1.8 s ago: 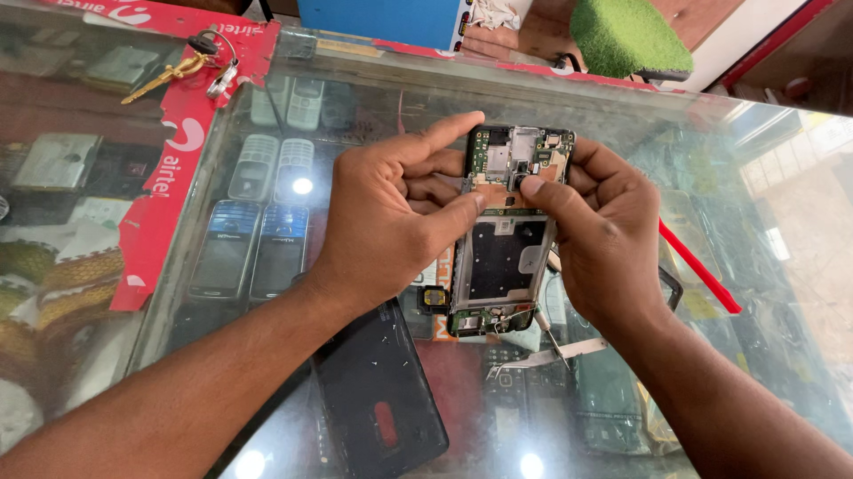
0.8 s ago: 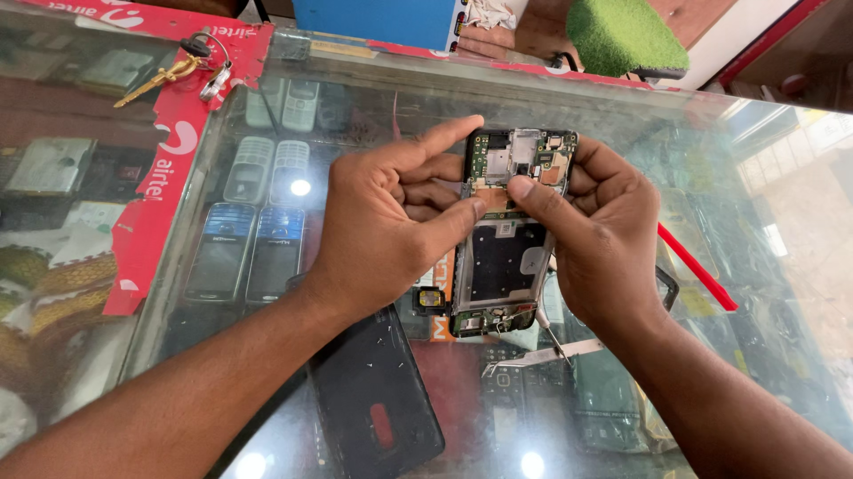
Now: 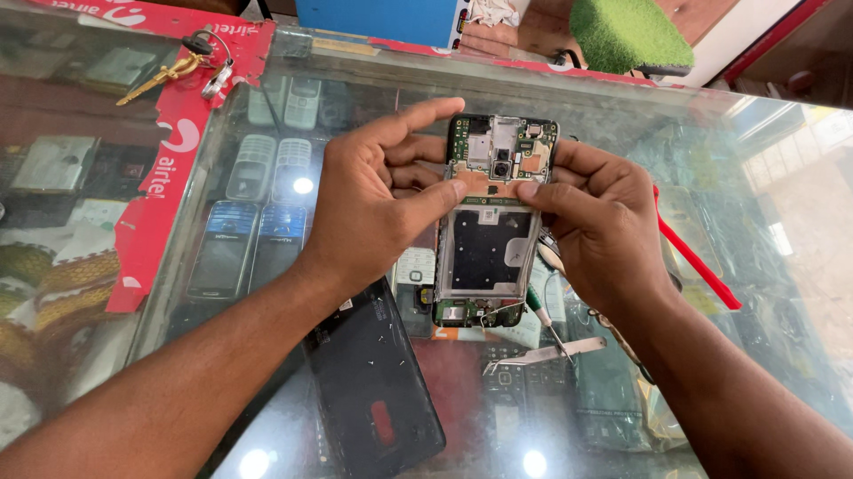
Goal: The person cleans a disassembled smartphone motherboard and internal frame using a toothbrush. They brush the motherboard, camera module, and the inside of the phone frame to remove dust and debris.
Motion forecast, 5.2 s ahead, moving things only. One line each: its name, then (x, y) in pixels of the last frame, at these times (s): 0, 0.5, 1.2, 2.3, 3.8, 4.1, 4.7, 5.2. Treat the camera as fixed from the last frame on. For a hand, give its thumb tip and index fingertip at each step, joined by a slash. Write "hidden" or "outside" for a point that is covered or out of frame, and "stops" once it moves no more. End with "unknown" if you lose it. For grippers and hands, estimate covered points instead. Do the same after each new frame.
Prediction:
left hand: (463, 186)/(461, 102) (479, 199)/(483, 154) (487, 191)/(500, 152) (482, 194)/(486, 152) (492, 200)/(493, 157) (494, 203)/(501, 156) (493, 199)/(495, 154) (486, 195)/(487, 154)
right hand: (532, 185)/(516, 148) (520, 189)/(503, 153) (520, 192)/(505, 146) (532, 195)/(513, 153) (529, 196)/(516, 151) (544, 181)/(521, 161) (523, 208)/(514, 152) (517, 200)/(507, 149)

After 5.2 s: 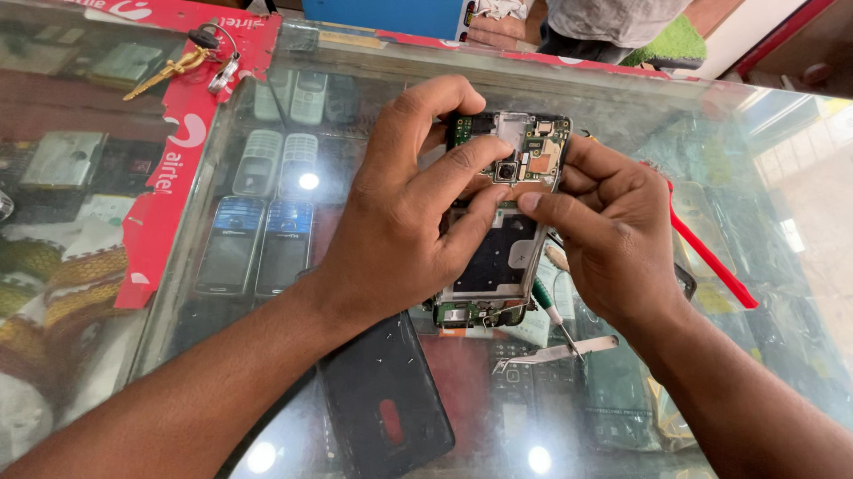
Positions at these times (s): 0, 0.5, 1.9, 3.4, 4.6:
opened smartphone frame with motherboard: (500, 221) (499, 221) (500, 213) (469, 209) (481, 236)
white toothbrush with blue bristles: (562, 261) (562, 261) (562, 261) (662, 252) (546, 203)
left hand: (499, 191)/(501, 149) (499, 190)/(503, 150) (483, 174)/(487, 149) (452, 164)/(452, 146) (459, 187)/(453, 176)
right hand: (530, 196)/(520, 144) (529, 198)/(519, 144) (531, 189)/(519, 136) (649, 274)/(645, 243) (560, 229)/(549, 194)

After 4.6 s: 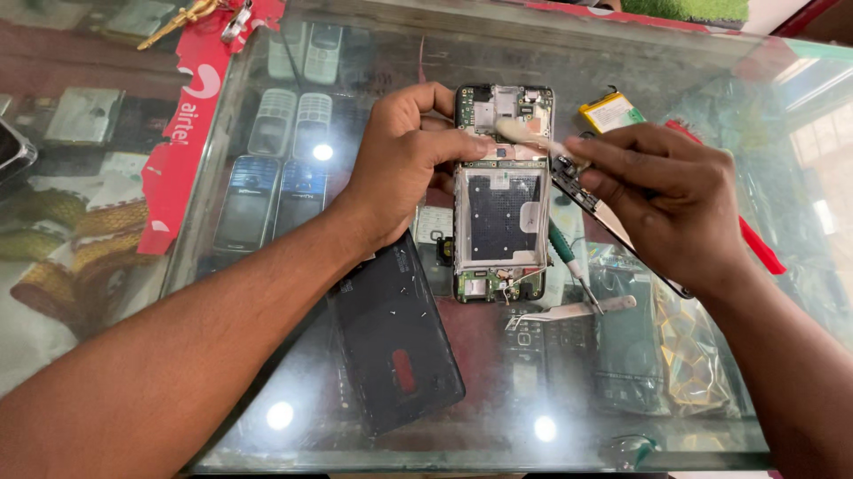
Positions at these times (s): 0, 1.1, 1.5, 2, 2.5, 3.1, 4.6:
opened smartphone frame with motherboard: (503, 190) (505, 198) (502, 203) (489, 214) (492, 217) (494, 221) (499, 258)
white toothbrush with blue bristles: (570, 154) (570, 161) (577, 150) (581, 153) (585, 153) (578, 173) (592, 194)
left hand: (483, 140)/(477, 129) (483, 146)/(474, 132) (477, 149)/(471, 131) (470, 158)/(469, 137) (469, 163)/(469, 137) (475, 163)/(475, 139) (475, 217)/(482, 174)
right hand: (583, 184)/(574, 148) (589, 180)/(581, 144) (589, 181)/(578, 144) (590, 189)/(576, 151) (592, 187)/(582, 150) (594, 198)/(582, 159) (610, 203)/(598, 174)

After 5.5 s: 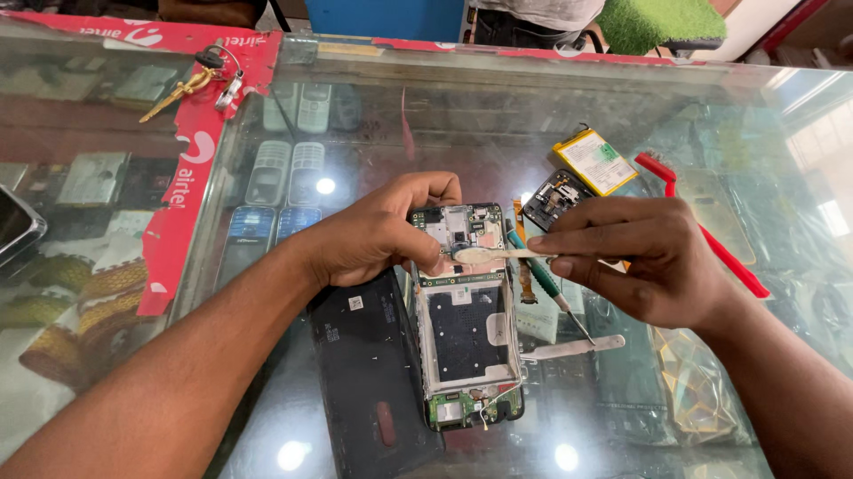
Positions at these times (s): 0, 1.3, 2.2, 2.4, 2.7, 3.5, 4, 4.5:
opened smartphone frame with motherboard: (467, 310) (465, 304) (473, 286) (474, 280) (471, 272) (466, 232) (472, 240) (504, 243)
white toothbrush with blue bristles: (536, 253) (533, 255) (588, 194) (582, 200) (575, 209) (558, 213) (602, 148) (664, 174)
left hand: (438, 266)/(441, 224) (439, 263)/(442, 221) (451, 237)/(461, 192) (450, 230)/(458, 189) (445, 215)/(451, 177) (434, 188)/(439, 135) (442, 195)/(454, 136) (465, 217)/(483, 173)
right hand: (562, 255)/(544, 235) (559, 264)/(535, 236) (605, 205)/(597, 182) (603, 210)/(594, 188) (592, 220)/(581, 198) (572, 216)/(561, 189) (613, 184)/(605, 170) (546, 244)/(609, 237)

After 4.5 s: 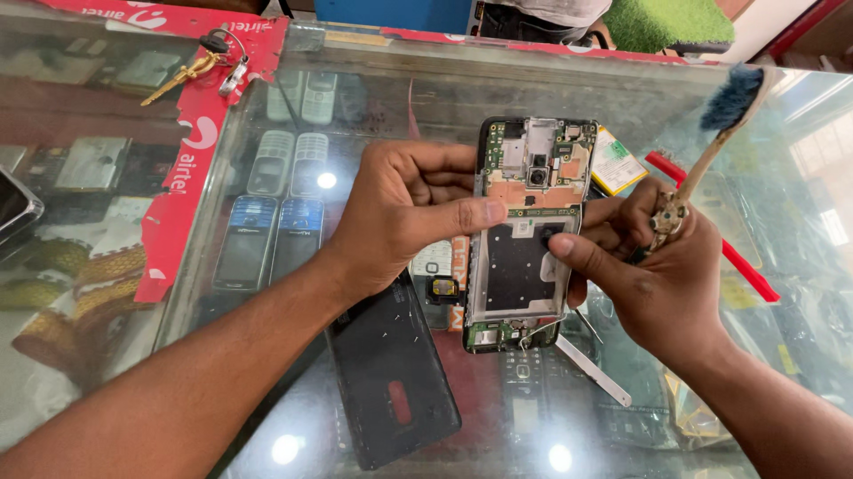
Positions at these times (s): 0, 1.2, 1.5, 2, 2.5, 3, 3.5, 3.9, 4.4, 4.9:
opened smartphone frame with motherboard: (528, 237) (524, 247) (524, 247) (524, 244) (521, 239) (525, 241) (529, 230) (529, 230) (523, 222) (520, 207)
white toothbrush with blue bristles: (696, 173) (574, 198) (569, 199) (602, 180) (582, 199) (561, 226) (598, 177) (594, 170) (605, 191) (556, 226)
left hand: (494, 208)/(511, 164) (489, 212)/(507, 204) (493, 213)/(506, 205) (489, 213)/(505, 201) (488, 206)/(503, 194) (493, 213)/(509, 191) (491, 207)/(504, 181) (474, 176)/(503, 164) (471, 166)/(490, 164) (459, 156)/(476, 161)
right hand: (568, 240)/(634, 235) (593, 218)/(592, 177) (591, 221)/(591, 176) (614, 205)/(622, 170) (604, 229)/(609, 189) (593, 237)/(594, 197) (600, 217)/(607, 174) (596, 218)/(606, 174) (626, 210)/(626, 166) (582, 253)/(569, 222)

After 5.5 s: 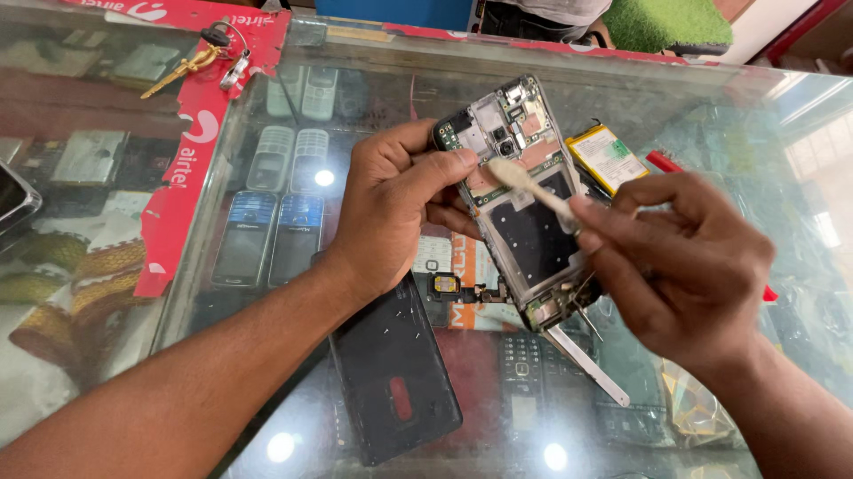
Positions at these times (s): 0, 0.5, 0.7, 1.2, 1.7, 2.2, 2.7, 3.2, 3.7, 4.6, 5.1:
opened smartphone frame with motherboard: (522, 205) (521, 205) (517, 206) (506, 208) (507, 213) (513, 244) (518, 246) (515, 248) (463, 167) (396, 95) (444, 224)
white toothbrush with blue bristles: (560, 208) (566, 209) (601, 192) (560, 229) (543, 239) (720, 146) (695, 196) (689, 201) (620, 236) (556, 268) (661, 135)
small black and yellow speaker module with flex cable: (449, 286) (449, 286) (449, 286) (449, 286) (449, 286) (449, 286) (449, 286) (449, 286) (449, 286) (464, 233) hidden
left hand: (463, 155)/(483, 163) (460, 156)/(481, 160) (456, 153)/(475, 158) (448, 148)/(461, 159) (458, 156)/(470, 166) (474, 173)/(488, 187) (479, 177)/(498, 186) (477, 183)/(499, 184) (398, 91)/(410, 90) (298, 40)/(298, 65) (421, 138)/(408, 141)
right hand: (590, 233)/(581, 200) (605, 225)/(603, 195) (626, 211)/(629, 181) (599, 233)/(594, 203) (581, 253)/(577, 220) (617, 204)/(663, 225) (575, 258)/(640, 270) (570, 260)/(636, 274) (562, 271)/(595, 269) (505, 249)/(572, 255) (596, 160)/(601, 151)

